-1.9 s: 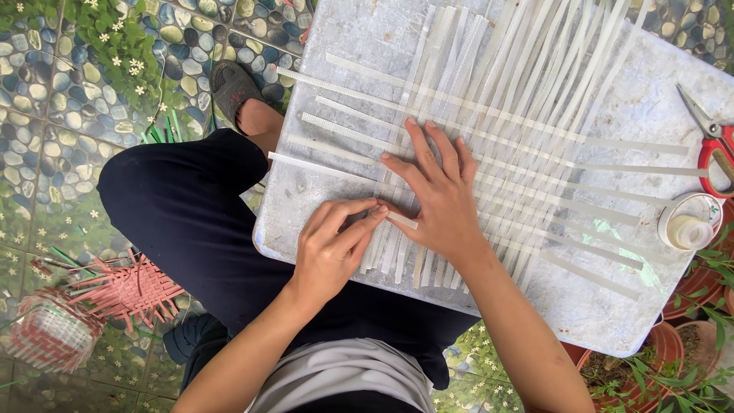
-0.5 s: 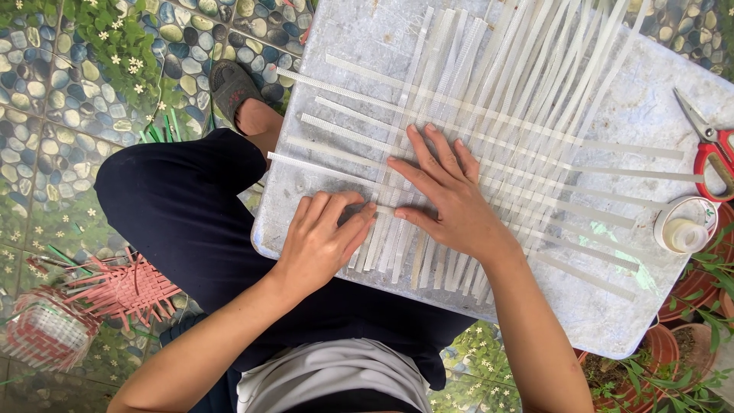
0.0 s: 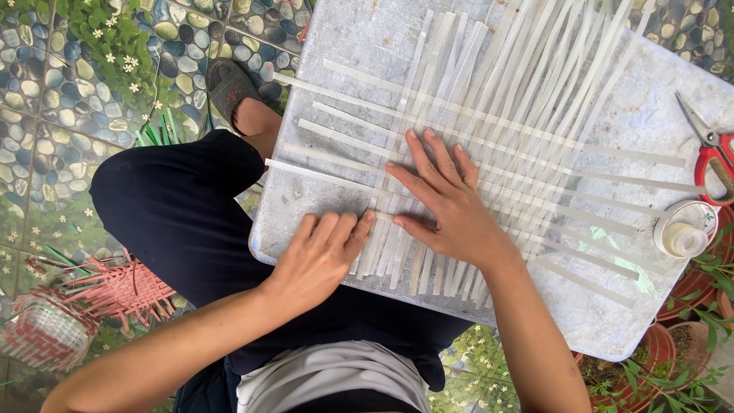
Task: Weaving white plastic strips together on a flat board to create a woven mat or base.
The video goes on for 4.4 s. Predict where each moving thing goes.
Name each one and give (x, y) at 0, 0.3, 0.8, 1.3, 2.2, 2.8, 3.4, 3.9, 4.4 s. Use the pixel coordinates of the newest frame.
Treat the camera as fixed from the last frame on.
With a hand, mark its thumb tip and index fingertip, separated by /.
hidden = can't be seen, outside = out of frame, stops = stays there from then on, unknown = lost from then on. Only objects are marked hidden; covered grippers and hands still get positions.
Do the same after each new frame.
left hand: (344, 240)/(365, 206) (349, 247)/(349, 237) (352, 231)/(361, 213) (367, 217)/(370, 207) (326, 183)/(323, 166) (322, 192)/(290, 149) (386, 218)/(380, 179) (391, 220)/(388, 188) (355, 185)/(371, 176)
right hand: (394, 220)/(389, 165) (394, 221)/(388, 165) (416, 195)/(395, 162) (380, 210)/(395, 164) (381, 199)/(395, 165) (386, 195)/(385, 192) (406, 195)/(385, 193) (426, 235)/(404, 192) (431, 193)/(438, 208)

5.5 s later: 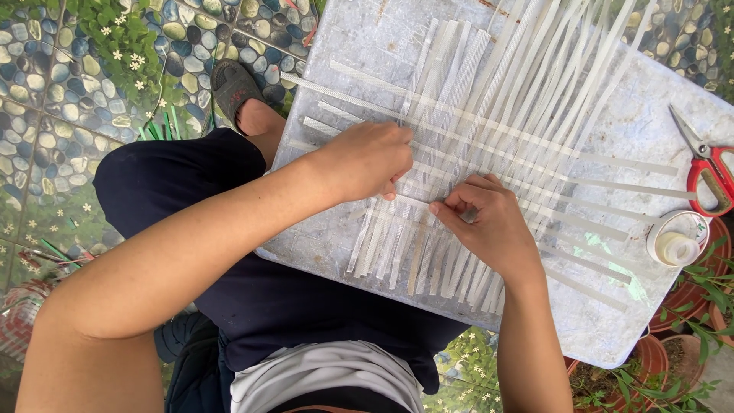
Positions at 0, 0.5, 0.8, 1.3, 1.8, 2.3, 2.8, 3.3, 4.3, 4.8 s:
white plastic strip: (470, 217) (473, 219) (472, 220) (473, 221) (482, 224) stops
white plastic strip: (466, 197) (466, 197) (466, 197) (466, 197) (466, 197) (466, 197) (466, 197) (489, 208) (483, 205) (484, 205)
left hand: (388, 193)/(382, 182) (389, 191)/(396, 174) (380, 195)/(382, 186) (386, 174)/(395, 173) (382, 190)/(382, 171) (406, 190)/(412, 200) (394, 177)/(387, 194) (357, 167)/(360, 155) (416, 188)/(416, 184) (393, 179)/(399, 175)
right hand: (437, 208)/(446, 218) (437, 212)/(449, 207) (438, 211)/(449, 211) (437, 213)/(447, 213) (453, 198)/(461, 213) (494, 164)/(457, 202) (480, 170)/(456, 207) (457, 183)/(466, 215) (459, 196)/(462, 211) (458, 198)/(462, 211)

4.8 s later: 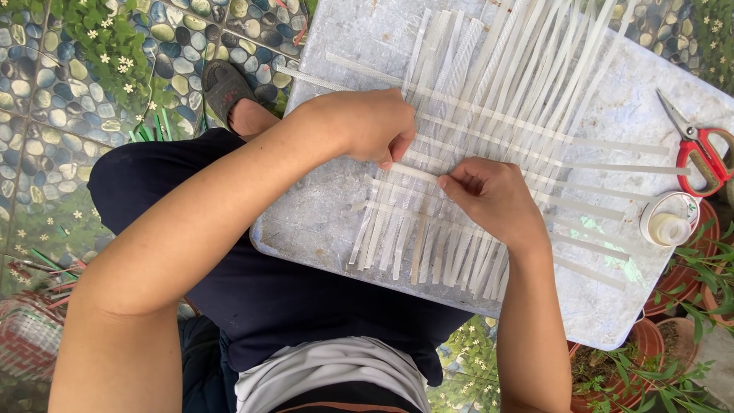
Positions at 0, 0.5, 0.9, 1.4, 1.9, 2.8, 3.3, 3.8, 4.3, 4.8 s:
left hand: (382, 167)/(388, 163) (383, 161)/(389, 151) (387, 148)/(392, 153) (377, 166)/(384, 156) (392, 165)/(387, 155) (346, 144)/(352, 122) (357, 134)/(358, 121) (413, 158)/(416, 154) (422, 165)/(414, 157) (401, 148)/(396, 146)
right hand: (448, 184)/(452, 197) (448, 185)/(451, 195) (444, 183)/(454, 195) (442, 181)/(462, 192) (447, 186)/(460, 192) (442, 169)/(464, 186) (440, 165)/(466, 186) (455, 174)/(465, 181) (446, 167)/(466, 185) (447, 168)/(463, 187)

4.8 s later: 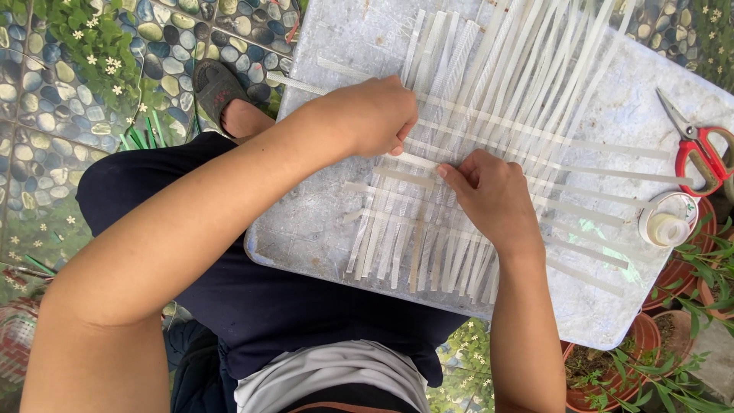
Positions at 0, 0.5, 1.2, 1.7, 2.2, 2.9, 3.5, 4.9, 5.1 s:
white plastic strip: (475, 177) (474, 178) (472, 181) (481, 177) (495, 182) (492, 180) (476, 180) stops
left hand: (396, 149)/(390, 147) (393, 152)/(392, 141) (382, 144)/(384, 150) (385, 137)/(390, 150) (395, 142)/(402, 137) (359, 143)/(379, 160) (341, 120)/(339, 115) (365, 126)/(377, 119) (388, 135)/(390, 136)
right hand: (443, 169)/(460, 188) (443, 172)/(461, 188) (445, 174)/(459, 190) (451, 174)/(468, 192) (487, 158)/(471, 194) (481, 163)/(468, 182) (466, 159)/(456, 177) (462, 159)/(455, 176) (460, 151)/(457, 179)

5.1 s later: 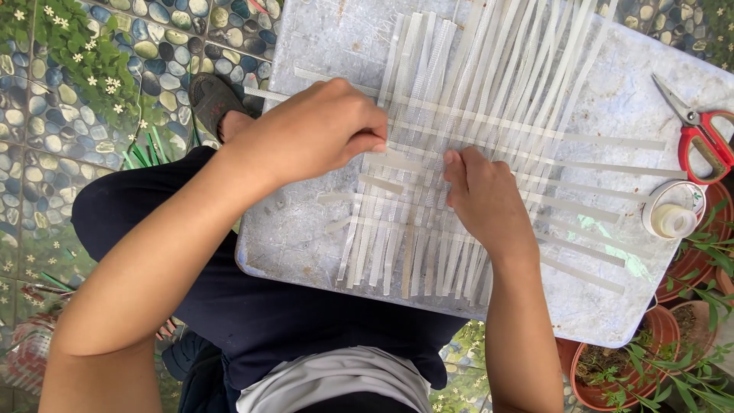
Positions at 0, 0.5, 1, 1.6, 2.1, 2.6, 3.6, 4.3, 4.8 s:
white plastic strip: (479, 165) (479, 166) (479, 168) (476, 169) (476, 167) (475, 168) (476, 169) (471, 178) (471, 176)
left hand: (371, 146)/(374, 147) (399, 145)/(387, 148) (375, 141)/(381, 133) (329, 136)/(332, 130) (378, 154)/(379, 153) (394, 156)/(392, 147) (367, 144)/(374, 140) (369, 140)/(372, 148) (367, 134)/(376, 146)
right hand: (450, 155)/(450, 183) (438, 150)/(456, 189) (425, 158)/(449, 193) (427, 157)/(448, 193) (432, 156)/(450, 192) (428, 157)/(451, 192) (431, 161)/(453, 196) (426, 164)/(448, 199) (431, 178)/(428, 151)

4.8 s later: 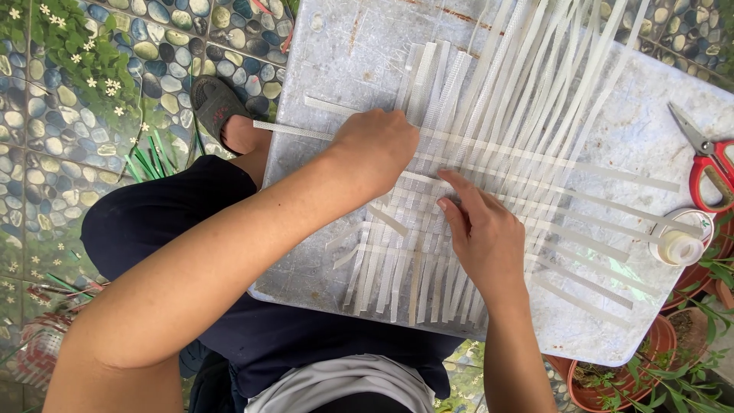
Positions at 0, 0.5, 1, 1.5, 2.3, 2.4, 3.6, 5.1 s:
long white plastic strip: (484, 171) (484, 171) (484, 171) (484, 171) (484, 171) (484, 171) (507, 166) (506, 163)
left hand: (379, 148)/(387, 161) (378, 145)/(387, 155) (375, 144)/(385, 155) (376, 152)/(382, 160) (362, 136)/(383, 163) (372, 121)/(386, 119) (398, 154)/(405, 145) (390, 141)/(392, 129)
right hand: (445, 197)/(442, 169) (446, 184)/(441, 179) (445, 182)/(452, 181) (470, 173)/(459, 178) (467, 173)/(460, 176) (468, 174)/(460, 175) (452, 172)/(461, 178) (489, 158)/(487, 172)

